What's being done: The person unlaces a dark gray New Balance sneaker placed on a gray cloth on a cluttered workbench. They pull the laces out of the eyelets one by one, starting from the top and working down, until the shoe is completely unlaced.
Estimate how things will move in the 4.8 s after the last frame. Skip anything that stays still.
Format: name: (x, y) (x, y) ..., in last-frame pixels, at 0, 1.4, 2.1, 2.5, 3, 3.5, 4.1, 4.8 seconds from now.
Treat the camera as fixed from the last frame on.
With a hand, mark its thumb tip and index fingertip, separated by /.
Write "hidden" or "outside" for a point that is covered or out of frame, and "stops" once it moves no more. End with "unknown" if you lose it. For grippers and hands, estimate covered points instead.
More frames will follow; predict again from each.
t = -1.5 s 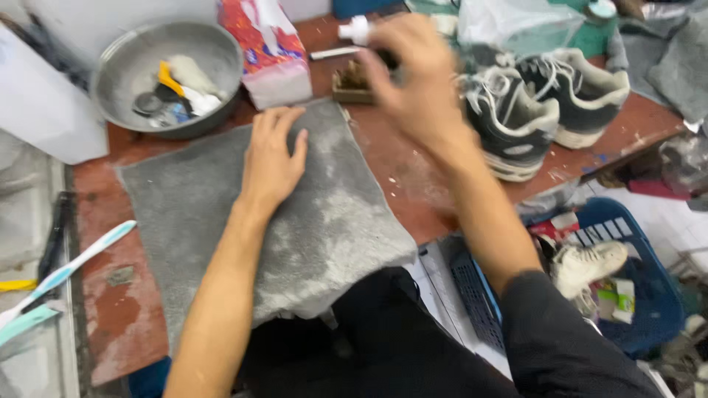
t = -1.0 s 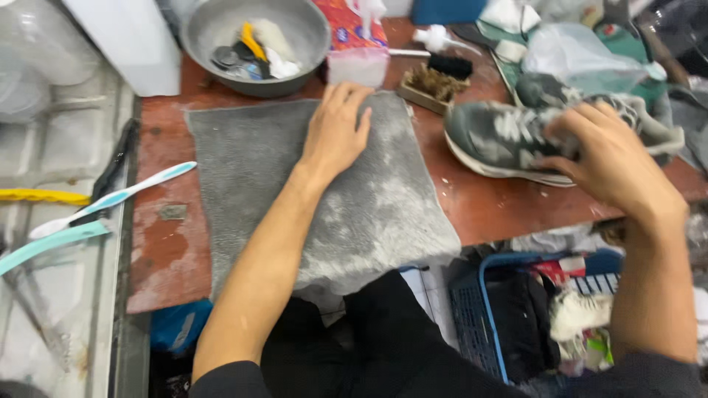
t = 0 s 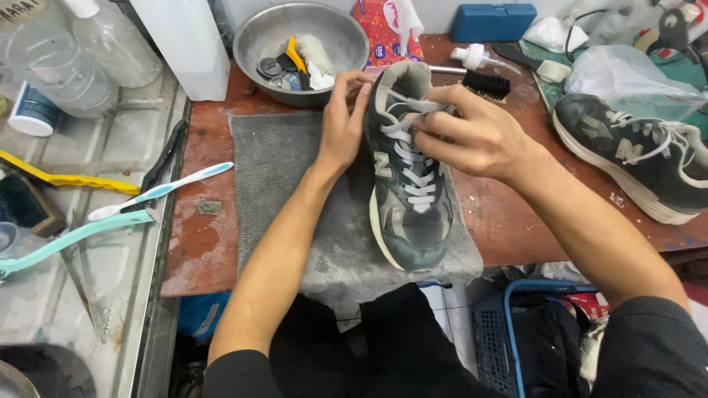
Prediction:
dark gray New Balance sneaker: (409, 171) (418, 166) (424, 168) (422, 169) stops
light gray shoelace: (413, 160) (427, 142) (430, 145) (429, 146) (429, 147) (426, 144) (434, 147) (431, 162)
left hand: (366, 87)/(370, 81) (412, 96)/(428, 94) (407, 98)/(422, 96) (402, 93)/(416, 92) (407, 94)/(422, 93) (394, 89)/(410, 84) (346, 56)/(333, 38) (395, 85)/(389, 71)
right hand: (418, 127)/(428, 132) (429, 117)/(431, 115) (522, 60)/(513, 69) (506, 66)/(502, 77) (424, 134)/(429, 102) (468, 85)/(461, 88) (433, 128)/(438, 104) (457, 115)/(462, 111)

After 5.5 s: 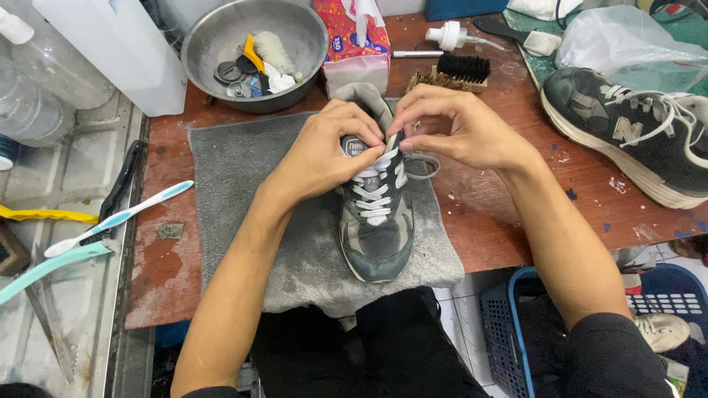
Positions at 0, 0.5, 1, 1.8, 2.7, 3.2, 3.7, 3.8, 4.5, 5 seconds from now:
left hand: (383, 154)/(378, 149) (382, 158)/(384, 151) (387, 153)/(392, 146) (391, 154)/(398, 146) (402, 133)/(391, 144) (397, 144)/(387, 147) (384, 149)/(384, 147) (390, 147)/(392, 146) (395, 150)/(390, 151) (382, 152)/(386, 147)
right hand: (400, 144)/(390, 130) (396, 145)/(393, 135) (400, 146)/(397, 135) (405, 148)/(406, 147) (401, 151)/(410, 142) (400, 154)/(406, 139) (403, 155)/(403, 138) (402, 154)/(404, 139) (401, 154)/(402, 139) (401, 159)/(398, 139)

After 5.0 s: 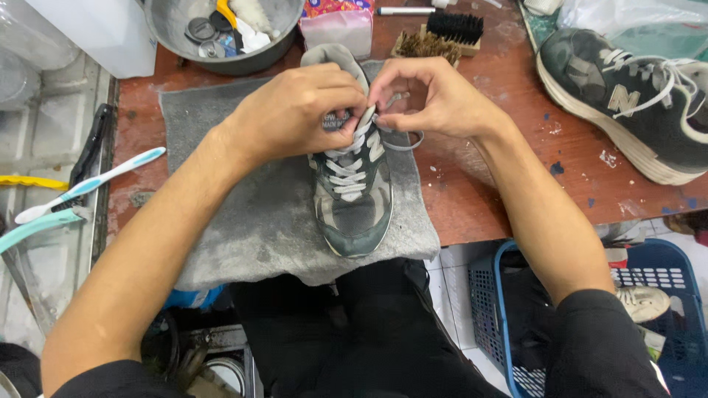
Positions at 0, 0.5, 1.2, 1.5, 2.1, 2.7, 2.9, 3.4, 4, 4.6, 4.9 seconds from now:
left hand: (355, 117)/(357, 112) (355, 118)/(359, 115) (354, 116)/(357, 116) (359, 112)/(361, 113) (358, 116)/(360, 110) (354, 112)/(352, 108) (365, 127)/(348, 113) (345, 133)/(346, 131) (298, 121)/(296, 144) (301, 122)/(303, 143) (299, 140)/(293, 142)
right hand: (376, 126)/(372, 104) (372, 122)/(368, 98) (372, 117)/(368, 99) (377, 118)/(370, 101) (376, 121)/(381, 117) (370, 122)/(375, 102) (368, 122)/(371, 92) (358, 139)/(345, 110) (319, 124)/(312, 116) (313, 127)/(305, 121) (311, 123)/(305, 118)

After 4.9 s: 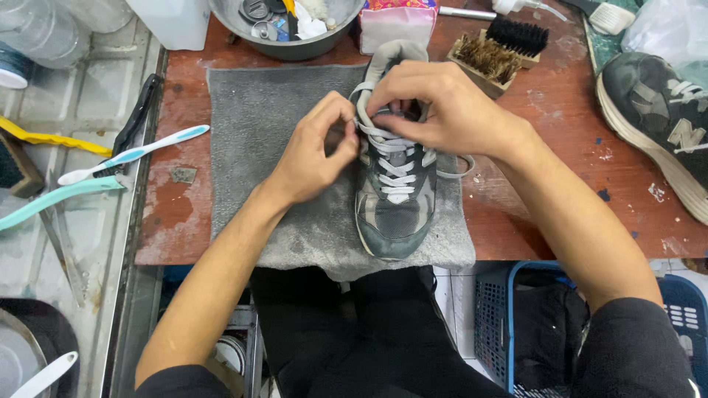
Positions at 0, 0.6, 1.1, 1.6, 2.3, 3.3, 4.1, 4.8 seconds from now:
left hand: (355, 136)/(349, 137) (247, 102)/(243, 78) (359, 121)/(355, 123) (360, 123)/(358, 124) (370, 128)/(365, 129) (371, 124)/(361, 116) (371, 123)/(358, 116) (367, 121)/(353, 117)
right hand: (373, 121)/(368, 116) (371, 118)/(369, 114) (361, 121)/(361, 116) (375, 120)/(368, 115) (374, 123)/(374, 122) (380, 121)/(384, 115) (385, 116)/(387, 114) (374, 118)/(374, 112)

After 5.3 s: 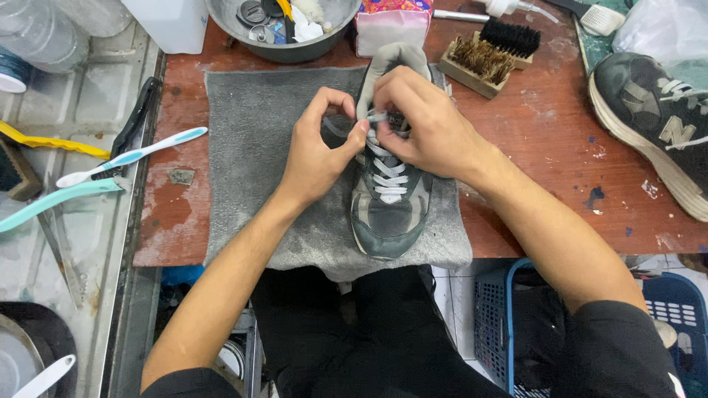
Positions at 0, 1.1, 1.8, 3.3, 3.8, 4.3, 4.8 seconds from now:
light gray shoelace: (387, 164) (387, 164) (388, 159) (388, 149) (388, 147) (392, 138) (397, 139)
left hand: (363, 123)/(350, 118) (364, 121)/(349, 119) (364, 123)/(350, 118) (364, 123)/(353, 123) (366, 123)/(351, 122) (365, 124)/(353, 121) (363, 128)/(380, 132)
right hand: (382, 117)/(382, 110) (378, 116)/(377, 108) (389, 115)/(389, 105) (365, 105)/(384, 108) (367, 100)/(382, 109) (391, 79)/(399, 86) (385, 85)/(388, 65)

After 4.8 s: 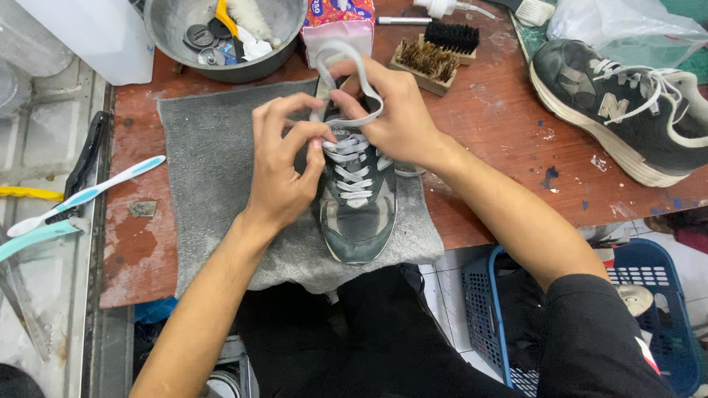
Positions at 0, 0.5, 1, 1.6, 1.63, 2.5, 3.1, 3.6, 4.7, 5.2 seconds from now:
light gray shoelace: (350, 146) (353, 157) (340, 160) (359, 161) (357, 161) (352, 164) (352, 165) (354, 176) stops
left hand: (314, 139)/(332, 141) (339, 140)/(334, 140) (157, 114)/(165, 93) (374, 126)/(376, 118) (373, 127)/(376, 119) (370, 127)/(369, 133) (361, 127)/(353, 141) (365, 137)/(357, 134) (365, 131)/(365, 137) (370, 126)/(373, 135)
right hand: (331, 95)/(331, 76) (339, 93)/(351, 105) (366, 66)/(354, 89) (393, 126)/(379, 107) (393, 127)/(379, 107) (390, 122)/(411, 131) (385, 125)/(400, 130) (391, 132)/(402, 127) (383, 133)/(409, 138) (388, 133)/(410, 133)

